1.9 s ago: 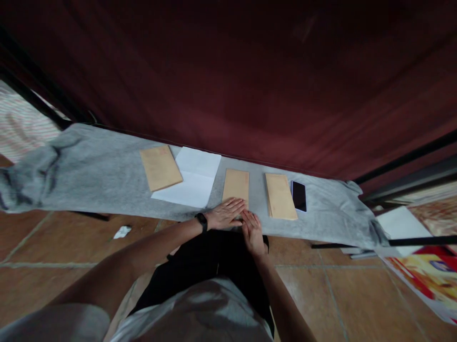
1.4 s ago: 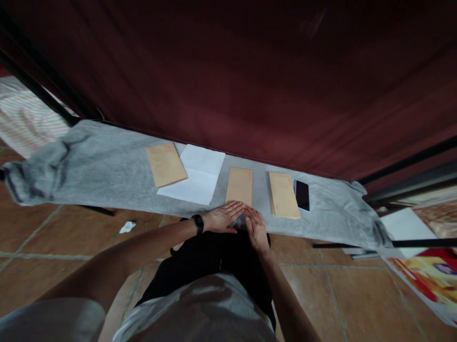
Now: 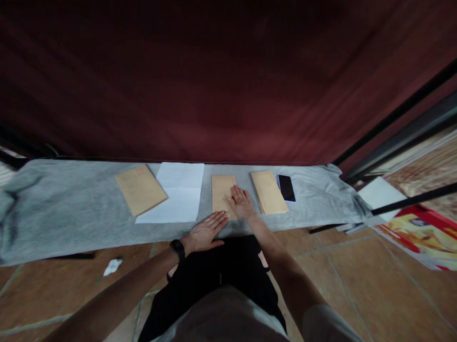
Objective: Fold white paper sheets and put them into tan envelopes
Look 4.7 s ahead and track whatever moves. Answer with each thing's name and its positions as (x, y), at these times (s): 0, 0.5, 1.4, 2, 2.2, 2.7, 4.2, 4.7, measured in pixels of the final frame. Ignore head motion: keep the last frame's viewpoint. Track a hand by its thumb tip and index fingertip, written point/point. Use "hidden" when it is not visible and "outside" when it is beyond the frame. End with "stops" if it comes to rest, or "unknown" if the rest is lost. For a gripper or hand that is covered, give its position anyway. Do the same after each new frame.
right hand: (230, 200)/(231, 189) (230, 228)/(229, 214) (232, 230)/(233, 216) (232, 230)/(233, 215) (233, 230)/(233, 215) (231, 227)/(230, 215) (235, 228)/(236, 214) (235, 228)/(236, 215)

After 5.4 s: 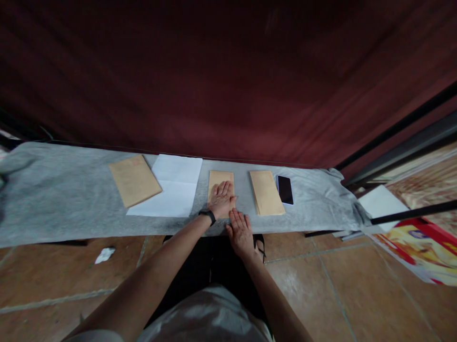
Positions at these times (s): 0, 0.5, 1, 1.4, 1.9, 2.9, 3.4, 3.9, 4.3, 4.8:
left hand: (235, 198)/(233, 185) (233, 200)/(233, 190) (229, 212)/(233, 202) (224, 226)/(229, 213) (223, 231)/(228, 215) (221, 234)/(225, 217) stops
right hand: (228, 227)/(230, 213) (227, 227)/(230, 213) (228, 227)/(230, 214) (228, 227)/(230, 214) (228, 228)/(229, 215) (223, 228)/(226, 214) (221, 223)/(224, 212) (224, 224)/(227, 211) (224, 217)/(224, 207) (223, 205)/(226, 194)

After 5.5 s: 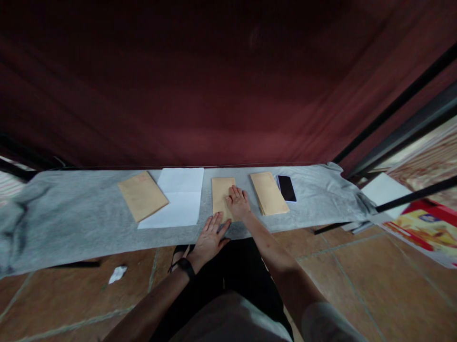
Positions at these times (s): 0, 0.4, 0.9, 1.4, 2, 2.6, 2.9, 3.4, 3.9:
left hand: (228, 238)/(230, 221) (228, 238)/(231, 221) (227, 239)/(231, 222) (227, 239)/(230, 222) (224, 240)/(222, 221) (224, 225)/(225, 218) (224, 213)/(225, 213) (230, 229)/(232, 233) (235, 243)/(230, 224)
right hand: (228, 198)/(231, 189) (228, 197)/(230, 188) (229, 209)/(233, 197) (231, 226)/(230, 213) (240, 231)/(240, 218) (237, 219)/(233, 213) (234, 220)/(229, 210) (233, 234)/(230, 221) (235, 236)/(230, 224)

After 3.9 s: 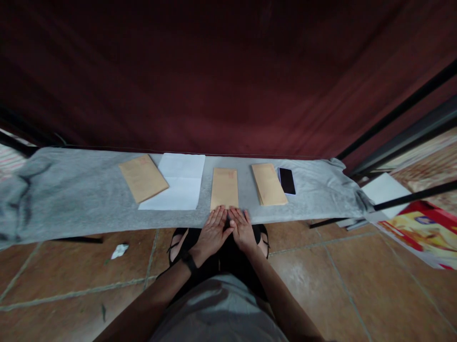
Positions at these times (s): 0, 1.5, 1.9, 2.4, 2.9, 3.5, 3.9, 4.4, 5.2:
left hand: (232, 230)/(227, 211) (228, 230)/(232, 211) (226, 226)/(231, 211) (222, 223)/(231, 210) (222, 226)/(231, 211) (223, 228)/(228, 215) (222, 229)/(227, 210) (218, 229)/(218, 209) (221, 229)/(228, 212)
right hand: (232, 223)/(228, 211) (228, 200)/(224, 189) (226, 184)/(224, 173) (220, 188)/(217, 178) (216, 196)/(211, 187) (218, 207)/(214, 200) (223, 220)/(225, 204) (229, 223)/(231, 207) (223, 226)/(226, 211)

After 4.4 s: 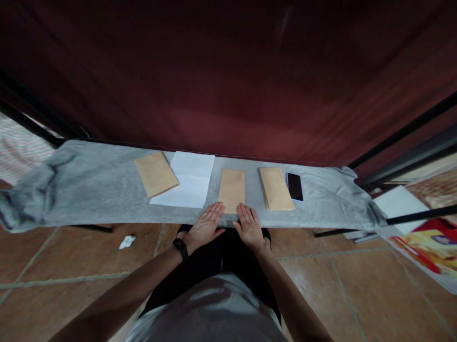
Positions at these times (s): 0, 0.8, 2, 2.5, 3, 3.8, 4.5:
tan envelope: (231, 190) (231, 190) (232, 191) (232, 190) (232, 191) (272, 179) (277, 187)
left hand: (223, 228)/(225, 208) (226, 229)/(234, 212) (223, 228)/(223, 209) (225, 226)/(225, 212) (224, 210)/(222, 200) (235, 215)/(235, 212) (234, 221)/(234, 217)
right hand: (234, 223)/(238, 208) (229, 226)/(233, 212) (236, 226)/(239, 211) (233, 224)/(233, 212) (234, 220)/(233, 211) (275, 199)/(273, 207) (280, 201)/(278, 208)

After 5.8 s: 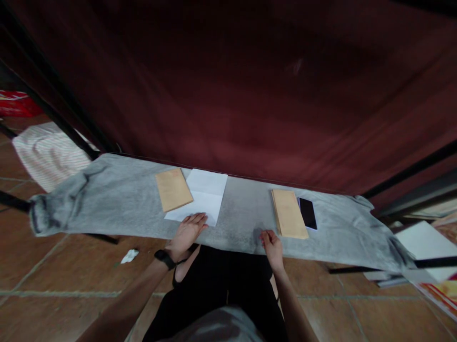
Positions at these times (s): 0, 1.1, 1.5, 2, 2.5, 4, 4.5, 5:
creased white paper sheet: (201, 197) (241, 220) (245, 215) (245, 215) (245, 214) (246, 219) stops
left hand: (206, 226)/(209, 221) (255, 260)/(255, 260) (239, 241)/(238, 226) (241, 235)/(242, 221) (231, 208)/(230, 201) (222, 222)/(233, 222) (264, 227)/(268, 219) (239, 206)/(241, 198)
right hand: (263, 232)/(261, 235) (261, 229)/(259, 229) (267, 232)/(267, 225) (246, 233)/(249, 221) (263, 222)/(266, 215) (265, 238)/(258, 228) (264, 244)/(255, 230) (266, 245)/(256, 230)

